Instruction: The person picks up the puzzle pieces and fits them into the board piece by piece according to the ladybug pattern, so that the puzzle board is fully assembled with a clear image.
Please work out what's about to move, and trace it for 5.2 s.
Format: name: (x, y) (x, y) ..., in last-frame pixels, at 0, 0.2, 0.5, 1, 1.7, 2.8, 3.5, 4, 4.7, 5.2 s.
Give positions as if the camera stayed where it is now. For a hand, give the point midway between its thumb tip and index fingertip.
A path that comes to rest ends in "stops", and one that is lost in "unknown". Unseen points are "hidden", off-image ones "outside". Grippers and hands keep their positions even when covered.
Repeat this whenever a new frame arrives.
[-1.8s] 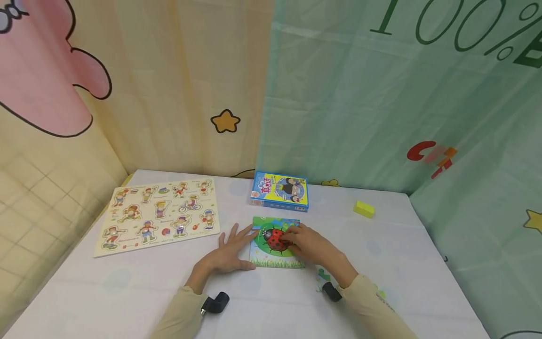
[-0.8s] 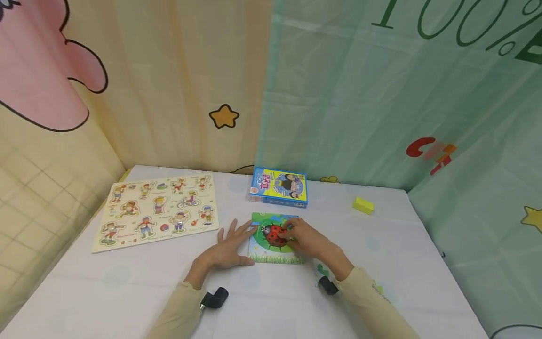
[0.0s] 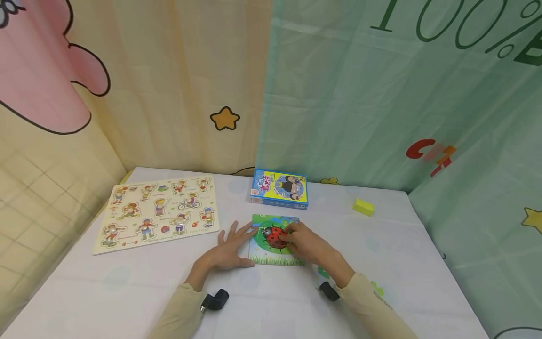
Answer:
dark green and white corner puzzle piece: (323, 273) (323, 273) (323, 273) (323, 273) (323, 273) (322, 279) (299, 269) (277, 257) (262, 252) (261, 251)
right hand: (280, 244) (280, 244) (280, 244) (281, 244) (297, 242) (317, 282) (295, 272) (272, 261) (257, 255) (257, 253)

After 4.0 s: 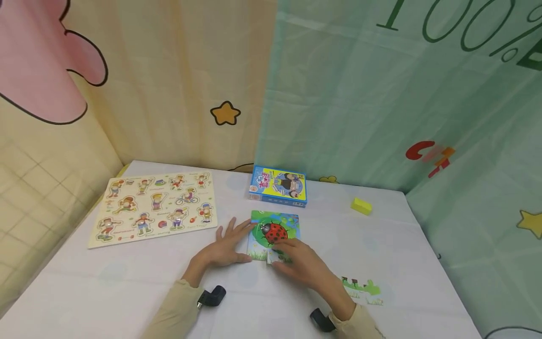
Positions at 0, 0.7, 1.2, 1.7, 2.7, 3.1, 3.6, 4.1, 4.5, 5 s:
dark green and white corner puzzle piece: (275, 255) (261, 250) stops
green puzzle piece with black marks: (351, 286) (351, 286) (351, 286) (351, 286) (351, 286) (353, 282) (351, 285) (351, 284) (345, 283) (312, 263)
right hand: (270, 259) (255, 252) (255, 250) (257, 251) (331, 275) (339, 282) (342, 288) (341, 287) (336, 287) (305, 267)

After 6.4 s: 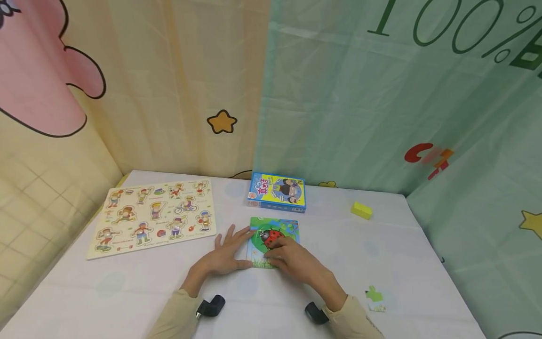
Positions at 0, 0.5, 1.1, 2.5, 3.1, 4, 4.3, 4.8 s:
light green corner puzzle piece: (375, 299) (375, 299) (375, 299) (376, 296) (375, 295) (307, 254) (298, 248) (296, 247)
right hand: (265, 263) (263, 264) (270, 263) (370, 296) (368, 296) (301, 259) (294, 252) (290, 253)

